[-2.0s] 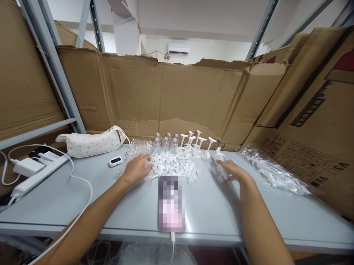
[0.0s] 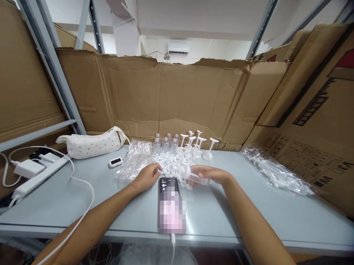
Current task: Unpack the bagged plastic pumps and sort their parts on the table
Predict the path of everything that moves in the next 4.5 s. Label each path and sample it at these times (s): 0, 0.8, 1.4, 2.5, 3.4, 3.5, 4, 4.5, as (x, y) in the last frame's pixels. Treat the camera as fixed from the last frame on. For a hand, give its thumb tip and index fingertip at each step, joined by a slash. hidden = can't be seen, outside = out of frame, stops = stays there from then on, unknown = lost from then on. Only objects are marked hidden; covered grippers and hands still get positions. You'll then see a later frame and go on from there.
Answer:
clear ribbed pump barrel: (198, 179) (193, 183) (191, 174) (172, 164) (169, 160) stops
white T-handle plunger: (181, 173) (178, 176) (178, 164) (188, 160) (191, 156) (193, 156) (221, 153) (217, 155)
left hand: (159, 173)/(161, 172) (160, 173)/(162, 173) (157, 172)/(163, 174) (161, 169)/(161, 164) (158, 165)/(157, 168) stops
right hand: (198, 176)/(189, 177) (196, 182)/(185, 180) (191, 168)/(180, 168) (185, 158)/(180, 161) (196, 151)/(188, 152) (198, 149)/(192, 152) (219, 147)/(219, 153) (216, 155)/(215, 155)

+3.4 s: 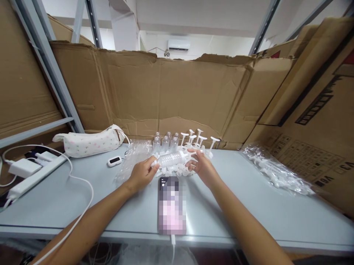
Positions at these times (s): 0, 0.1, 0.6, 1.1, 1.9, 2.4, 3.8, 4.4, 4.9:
clear ribbed pump barrel: (169, 160) (169, 160) (168, 160) (168, 160) (169, 173) (168, 172) (170, 171) (172, 171) (176, 165)
white T-handle plunger: (192, 155) (194, 155) (222, 152) (218, 154) stops
small white pump cap: (155, 163) (154, 163) (154, 163) (154, 163) (157, 174) (154, 169) (156, 167) stops
left hand: (157, 165)/(156, 167) (157, 164)/(156, 166) (157, 164)/(156, 167) (158, 165)/(157, 167) (162, 178)/(161, 171) (152, 161)/(149, 173) (156, 162)/(152, 174) (159, 165)/(157, 169) (157, 158)/(154, 176)
right hand: (196, 150)/(189, 151) (199, 149)/(192, 151) (220, 146)/(219, 152) (217, 154)/(216, 154) (178, 167)/(177, 176) (170, 175)/(172, 172) (171, 181)/(169, 162) (172, 179)/(170, 167) (185, 167)/(177, 160)

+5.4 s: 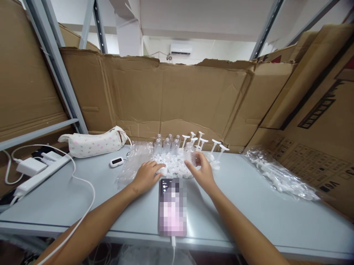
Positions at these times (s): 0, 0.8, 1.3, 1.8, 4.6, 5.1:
clear ribbed pump barrel: (190, 157) (162, 147) (162, 145) stops
left hand: (161, 174)/(165, 167) (159, 178)/(161, 174) stops
right hand: (186, 160)/(191, 156) (160, 147)/(163, 146) (159, 149)/(162, 147) (162, 149)/(164, 147) unknown

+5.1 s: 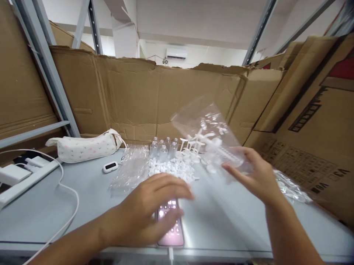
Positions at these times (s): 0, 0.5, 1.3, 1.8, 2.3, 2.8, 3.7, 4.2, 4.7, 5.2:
clear plastic bag: (210, 138) (171, 160) (179, 158) (178, 161) (189, 157) (199, 154) (201, 152) (199, 151) (200, 150) (202, 149)
clear pump with white plunger: (221, 151) (181, 162) (178, 157) (174, 161) (170, 163) stops
bunch of small white nozzles: hidden hidden (202, 157) (198, 159) (208, 156) (223, 154) (225, 152) (221, 154) (214, 155) hidden
left hand: (178, 209)/(197, 201) (152, 159)/(150, 147) (150, 157)/(159, 154) (159, 177)/(160, 154) (154, 168)/(156, 170) stops
right hand: (224, 163)/(230, 152) (191, 173)/(189, 163) (197, 162)/(201, 150) (201, 161)/(198, 158) (213, 156)/(213, 153) (226, 153)/(231, 149) (234, 153)/(236, 150) (231, 152)/(237, 151) (235, 151)/(241, 148) (239, 148)/(244, 148)

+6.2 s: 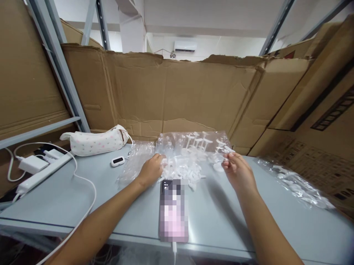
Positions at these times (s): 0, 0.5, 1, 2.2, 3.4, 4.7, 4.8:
clear plastic bag: (194, 146) (187, 180) (175, 201) (180, 203) (180, 202) (175, 166) (174, 159)
right hand: (229, 154)/(231, 155) (203, 161)/(205, 164) (189, 171)/(186, 157) (194, 167)/(197, 167) (193, 172)/(184, 160) (188, 179)/(181, 168) (187, 181)/(177, 173)

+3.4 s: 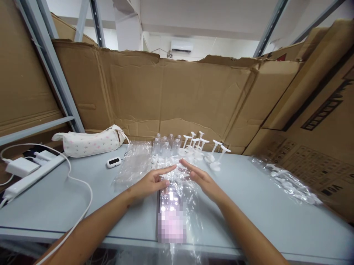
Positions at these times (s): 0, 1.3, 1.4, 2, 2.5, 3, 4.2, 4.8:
clear plastic bag: (177, 202) (172, 166) (171, 160) (175, 155) (173, 157) (170, 157) (172, 149) (136, 154)
left hand: (172, 182)/(176, 164) (167, 171)/(171, 166) (167, 172)/(171, 164) (163, 175)/(172, 166) (170, 181)/(176, 170) (169, 171)/(169, 163) (161, 170)/(162, 149) (127, 160)/(132, 144)
right hand: (190, 172)/(181, 160) (185, 180)/(178, 168) (184, 182)/(175, 174) (189, 174)/(181, 165) (192, 170)/(182, 164) (183, 173)/(180, 161) (184, 175)/(185, 157) (185, 174)/(185, 158)

